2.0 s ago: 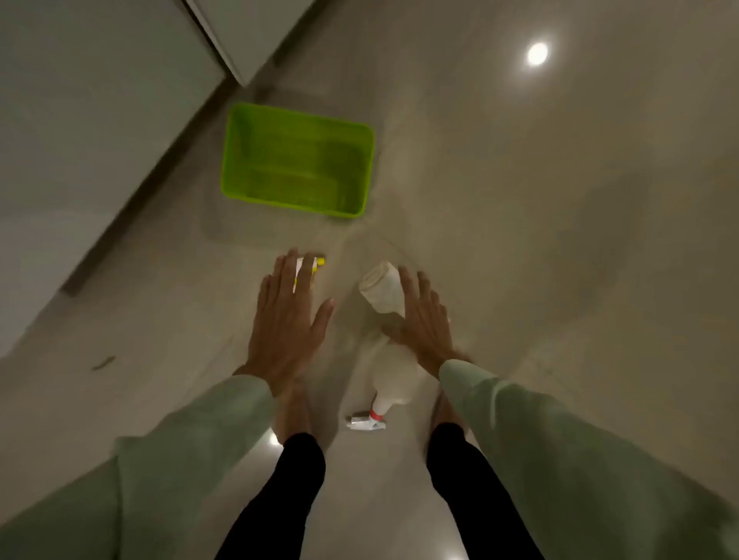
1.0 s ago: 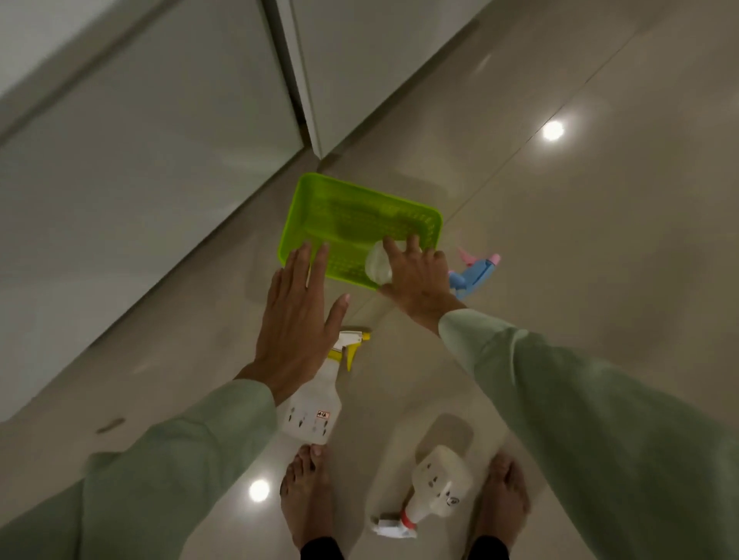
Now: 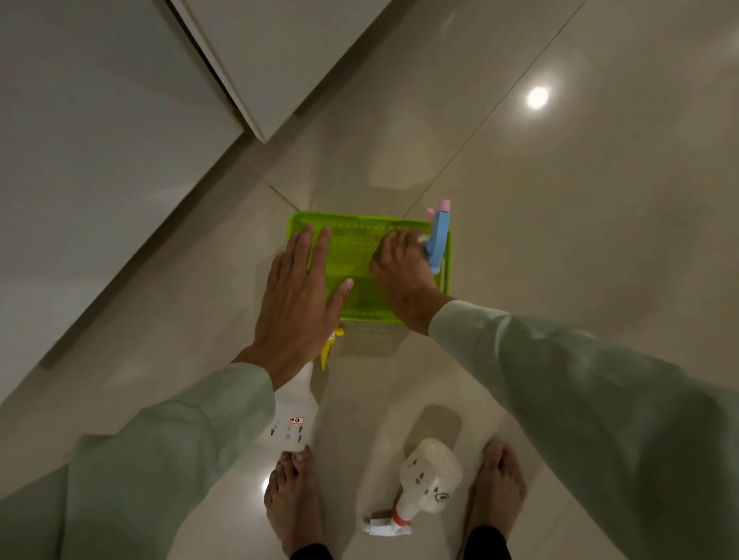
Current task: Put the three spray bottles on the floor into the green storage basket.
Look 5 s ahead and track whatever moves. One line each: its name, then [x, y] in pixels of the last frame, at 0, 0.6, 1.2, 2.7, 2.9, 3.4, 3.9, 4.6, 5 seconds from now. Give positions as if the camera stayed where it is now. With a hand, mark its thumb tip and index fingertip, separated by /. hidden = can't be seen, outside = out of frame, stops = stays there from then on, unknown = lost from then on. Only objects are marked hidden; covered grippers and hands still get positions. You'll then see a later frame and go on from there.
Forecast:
spray bottle with red collar: [426, 480] [426, 480] [426, 480] [325, 266] [322, 259] [315, 253] stops
spray bottle with yellow nozzle: [294, 412] [294, 412] [294, 412] [294, 412] [294, 412] [294, 412] [266, 430] [329, 443] [346, 291]
left hand: [347, 277]/[322, 231] [329, 311]/[308, 259] [361, 464]/[335, 408] [265, 307]/[239, 264] [257, 306]/[235, 264] [250, 308]/[227, 265] [230, 401]/[206, 360] [239, 408]/[207, 356] [271, 333]/[242, 284]
right hand: [394, 261]/[396, 248] [406, 368]/[386, 328] [456, 520]/[414, 454] [312, 282]/[314, 247] [316, 276]/[317, 246] [321, 280]/[350, 231] [245, 415]/[312, 377] [315, 405]/[330, 386] [345, 299]/[354, 263]

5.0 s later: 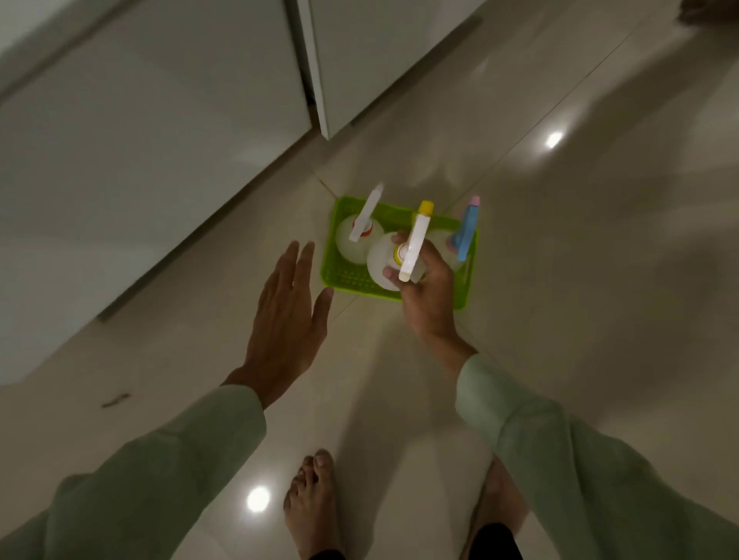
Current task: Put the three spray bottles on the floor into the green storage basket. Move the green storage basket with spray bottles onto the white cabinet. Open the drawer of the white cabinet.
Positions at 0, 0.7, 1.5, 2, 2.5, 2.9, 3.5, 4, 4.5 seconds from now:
green storage basket: [400, 253] [400, 253] [398, 257] [382, 244] outside outside outside outside outside
spray bottle with yellow nozzle: [396, 259] [403, 264] outside stops
white cabinet drawer: [150, 167] [150, 167] [150, 167] [150, 167] [150, 167] [150, 167] [150, 167] [150, 167] [166, 229]
left hand: [329, 287]/[308, 244] [344, 278]/[326, 241] [329, 274]/[325, 242] [251, 322]/[240, 249] unknown
right hand: [388, 273]/[400, 243] [409, 292]/[412, 256] [460, 291]/[460, 257] [518, 304]/[504, 217] unknown

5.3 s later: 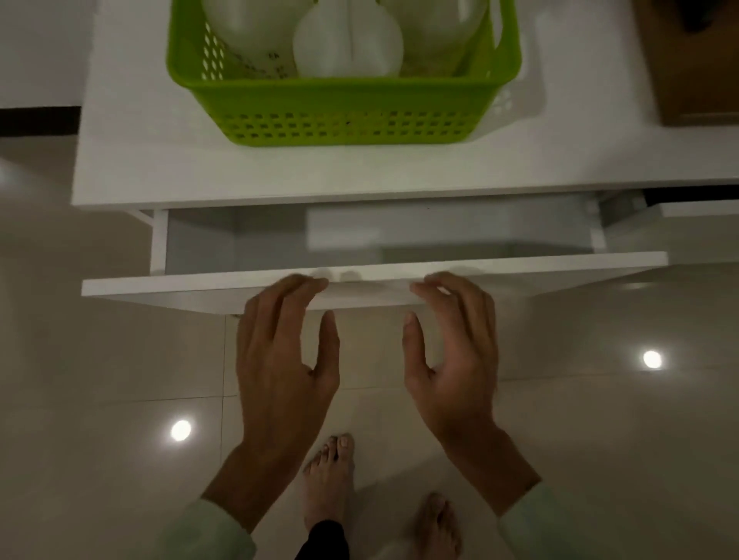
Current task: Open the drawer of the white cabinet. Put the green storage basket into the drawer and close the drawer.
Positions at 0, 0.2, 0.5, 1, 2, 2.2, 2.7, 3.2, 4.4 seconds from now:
green storage basket: [344, 58] [344, 58] [344, 58] [344, 58] [344, 58] [344, 58] [346, 56] [356, 289] [375, 373]
white cabinet drawer: [375, 266] [380, 281] [391, 314] [386, 393] [383, 404] stops
left hand: [330, 322]/[321, 285] [337, 318]/[321, 268] [320, 332]/[325, 307] [308, 485]/[323, 448] [253, 253]/[212, 214] [142, 7]/[123, 32] [188, 77]/[212, 73] [167, 384]/[174, 302] [300, 408]/[286, 389]
right hand: [412, 315]/[415, 290] [415, 295]/[419, 263] [434, 323]/[420, 303] [465, 486]/[432, 441] [494, 255]/[501, 210] [526, 54]/[552, 35] [500, 93]/[476, 40] [535, 351]/[508, 293] [455, 384]/[462, 368]

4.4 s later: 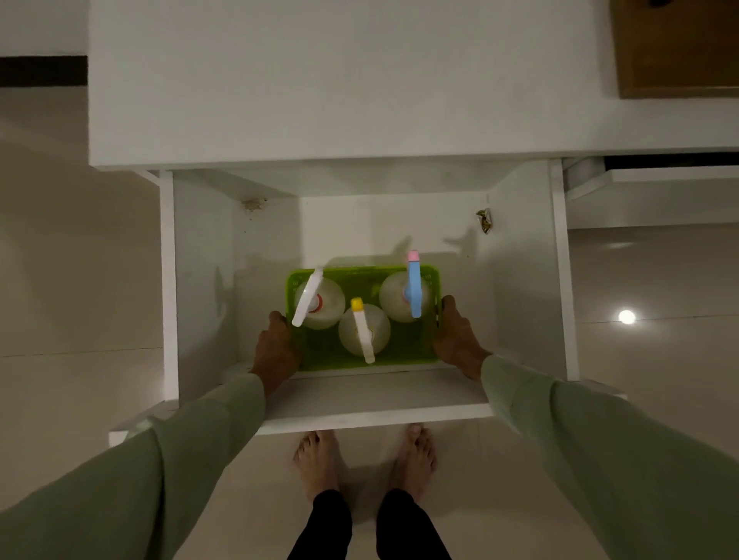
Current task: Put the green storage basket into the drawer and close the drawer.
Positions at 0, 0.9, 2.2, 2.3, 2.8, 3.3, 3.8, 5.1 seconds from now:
spray bottle with blue and pink head: [406, 294] [408, 299] [423, 341] [423, 341] [423, 341] [423, 341] [423, 341] hidden
spray bottle with red collar: [319, 303] [316, 307] [316, 343] [316, 343] [316, 343] [316, 343] [316, 343] hidden
spray bottle with yellow nozzle: [364, 330] [364, 330] [369, 340] [369, 342] [370, 364] [370, 364] [370, 364] hidden
white cabinet drawer: [369, 335] [369, 335] [369, 335] [369, 335] [369, 335] [369, 316] [366, 263] [364, 181]
left hand: [299, 348]/[286, 332] [323, 300]/[316, 312] [374, 348]/[359, 330] [374, 348]/[360, 333] [332, 439]/[322, 402] [307, 407]/[326, 373] [320, 288]/[294, 217] [298, 180]/[310, 107]
right hand: [433, 329]/[439, 315] [409, 297]/[414, 300] [445, 341]/[467, 315] [446, 339]/[468, 314] [432, 425]/[433, 397] [440, 385]/[426, 370] [437, 273]/[425, 220] [442, 181]/[416, 106]

